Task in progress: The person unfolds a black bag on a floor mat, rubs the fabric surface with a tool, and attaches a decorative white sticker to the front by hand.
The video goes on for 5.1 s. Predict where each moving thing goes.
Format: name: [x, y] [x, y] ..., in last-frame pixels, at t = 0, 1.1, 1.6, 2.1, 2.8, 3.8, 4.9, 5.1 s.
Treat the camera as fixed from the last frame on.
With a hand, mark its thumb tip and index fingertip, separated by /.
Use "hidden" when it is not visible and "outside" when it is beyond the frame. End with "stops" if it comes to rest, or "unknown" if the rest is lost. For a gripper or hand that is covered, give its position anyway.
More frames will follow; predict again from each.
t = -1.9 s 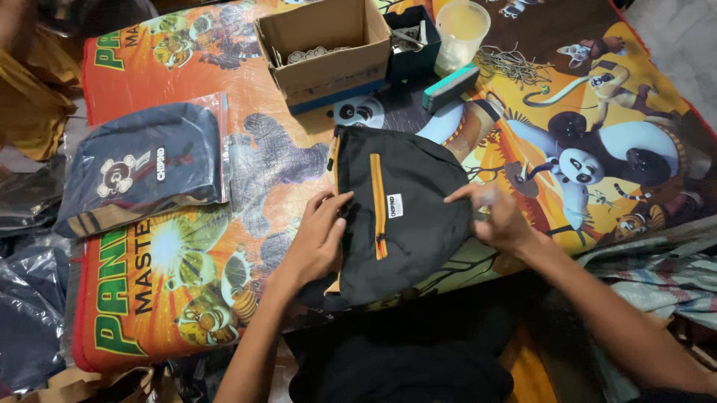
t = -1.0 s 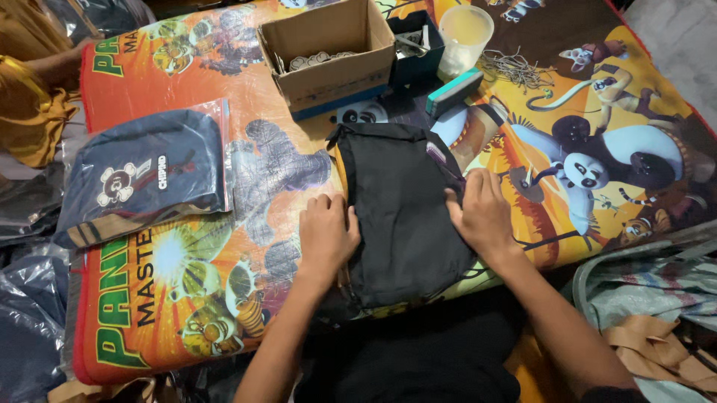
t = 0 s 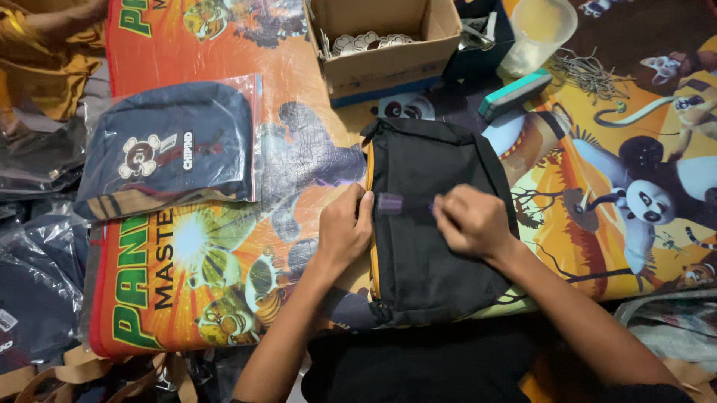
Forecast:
purple toothbrush: [420, 204] [421, 238] [423, 278] [417, 150] [430, 139] [477, 154] [530, 278] [530, 276]
left hand: [370, 194]/[365, 205] [375, 214]/[364, 223] [377, 214]/[365, 224] [382, 171]/[368, 176] [375, 172]/[364, 175] [433, 224]/[453, 194] [437, 238]/[466, 203] [436, 239]/[466, 204]
right hand: [436, 205]/[443, 211] [435, 238]/[447, 245] [435, 273]/[447, 274] [430, 149]/[441, 151] [443, 145]/[448, 148] [488, 171]/[486, 159] [543, 315]/[548, 306] [544, 302]/[557, 311]

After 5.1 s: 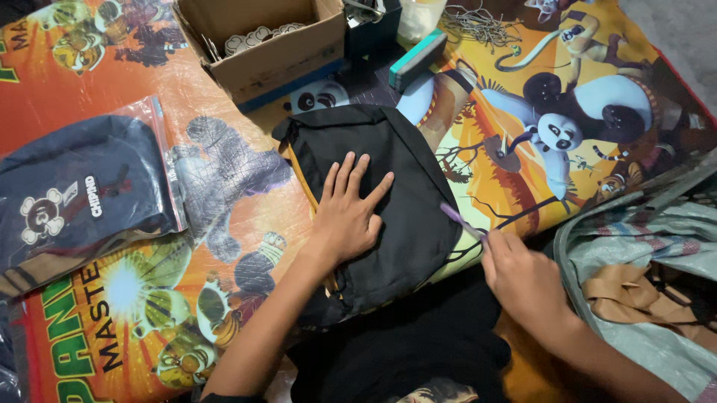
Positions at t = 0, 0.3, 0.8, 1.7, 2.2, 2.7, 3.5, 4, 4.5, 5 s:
black bag with orange zippers: [373, 207] [374, 206] [374, 208] [374, 210] [375, 205] [375, 208] [373, 204] [371, 209] [341, 203] [343, 218]
purple toothbrush: [468, 227] [430, 151] [464, 244] [409, 121] [343, 124] [449, 176] [382, 237] [315, 202] [304, 126] [379, 165]
left hand: [374, 216]/[392, 175] [372, 216]/[393, 177] [374, 214]/[392, 177] [372, 218]/[393, 185] [372, 216]/[392, 186] [370, 217]/[379, 173] [328, 227]/[325, 200] [274, 246]/[269, 227] [226, 302]/[228, 282] [379, 243]/[384, 215]
right hand: [486, 248]/[497, 253] [443, 166]/[445, 162] [486, 240]/[490, 235] [422, 136]/[418, 126] [361, 126]/[358, 121] [466, 188]/[472, 182] [410, 248]/[405, 244] [322, 232]/[345, 210] [322, 192]/[335, 178] [389, 195]/[403, 183]

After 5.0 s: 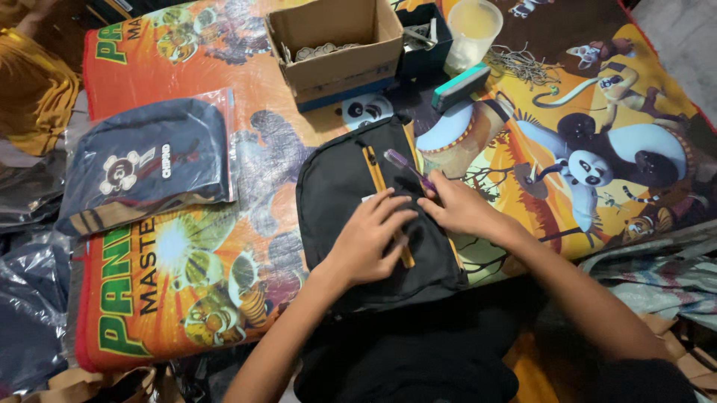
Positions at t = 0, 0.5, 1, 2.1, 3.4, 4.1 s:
purple toothbrush: [414, 174] [386, 104] [392, 120] stops
left hand: [406, 240]/[414, 214] [409, 242]/[415, 219] [407, 246]/[424, 213] [439, 257]/[437, 255] [436, 264]/[439, 259] [464, 290]/[471, 285]
right hand: [419, 203]/[434, 194] [410, 107]/[401, 79] [470, 262]/[467, 246] [463, 266]/[461, 261] [458, 268]/[462, 264] [470, 249]/[475, 247]

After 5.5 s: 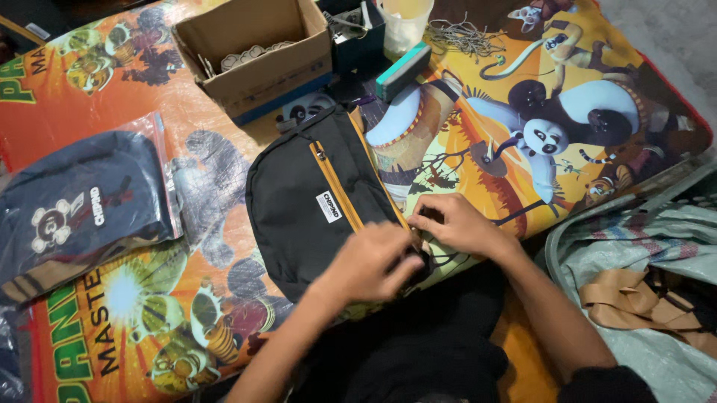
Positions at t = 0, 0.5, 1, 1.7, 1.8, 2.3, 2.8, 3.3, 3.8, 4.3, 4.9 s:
white skull-and-crossbones tag: hidden hidden hidden hidden hidden [202, 58] [220, 2] [333, 182] [404, 248] [428, 260] [429, 261]
thin gray tag string: hidden hidden [492, 16] hidden hidden hidden hidden [376, 167] [439, 238] [449, 245] hidden
left hand: [419, 262]/[407, 255] [374, 192]/[370, 182] [357, 165]/[355, 166] [317, 146]/[314, 150] [313, 147]/[310, 149] [313, 150]/[308, 149] [316, 155]/[312, 154] [311, 143]/[339, 138] [408, 247]/[403, 219] [435, 260]/[435, 228] [437, 260]/[438, 229]
right hand: [409, 217]/[415, 220] [482, 85]/[489, 87] [496, 8]/[502, 24] [281, 23]/[285, 21] [262, 47]/[271, 44] [209, 50]/[222, 62] outside/[260, 5] [407, 168]/[405, 167] [454, 235]/[458, 198] [452, 255]/[444, 247] [451, 249]/[442, 251]

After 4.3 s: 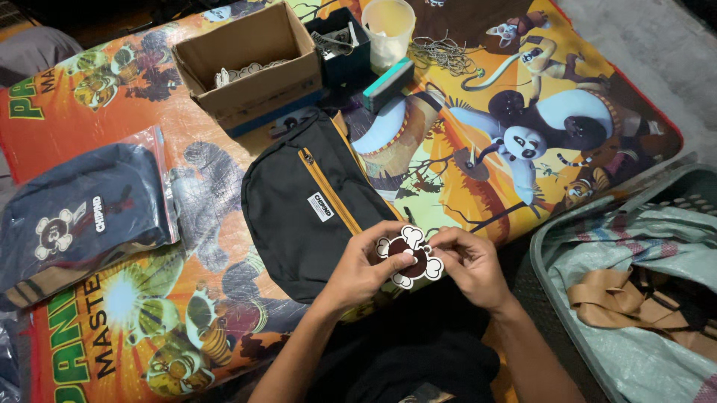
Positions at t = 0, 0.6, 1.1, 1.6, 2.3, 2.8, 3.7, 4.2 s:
white skull-and-crossbones tag: [409, 257] [410, 258] [407, 257] [405, 261] [397, 261] [381, 241] [358, 237] [357, 236]
thin gray tag string: [429, 243] hidden hidden hidden hidden [409, 232] [402, 223] [406, 228]
left hand: [415, 256]/[415, 226] [416, 256]/[417, 227] [414, 260]/[415, 230] [409, 259]/[411, 232] [403, 260]/[405, 228] [374, 234]/[384, 212] [400, 227]/[398, 228] [402, 229]/[402, 230]
right hand: [433, 252]/[424, 245] [431, 247]/[423, 249] [432, 247]/[425, 252] [423, 255]/[415, 251] [415, 261]/[408, 251] [423, 223]/[423, 220] [412, 222]/[404, 216] [416, 230]/[398, 214]

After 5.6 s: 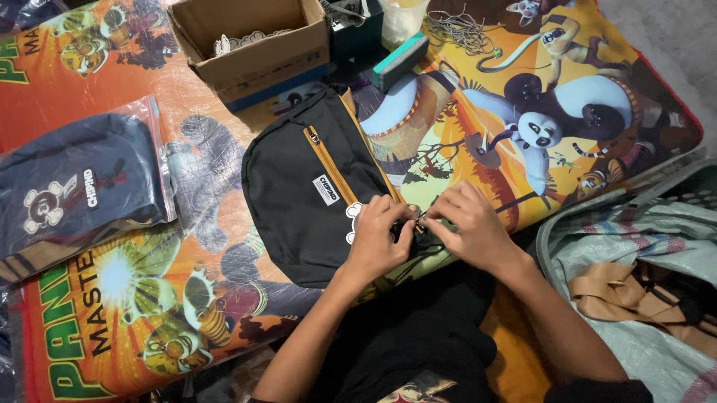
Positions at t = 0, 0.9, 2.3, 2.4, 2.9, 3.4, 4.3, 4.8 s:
thin gray tag string: [420, 221] [420, 213] [413, 209] [411, 212] [410, 216] [405, 215] hidden hidden
left hand: [413, 223]/[413, 222] [408, 219]/[411, 219] [408, 215]/[408, 213] [408, 215]/[410, 215] [406, 218]/[403, 213] [406, 220]/[398, 214] [404, 221]/[403, 210] [405, 223]/[410, 220]
right hand: [422, 219]/[429, 216] [432, 210]/[433, 218] [415, 216]/[417, 204] [414, 215]/[413, 206] [414, 214]/[411, 208] [410, 217]/[406, 215] [409, 216]/[410, 217] [408, 220]/[411, 219]

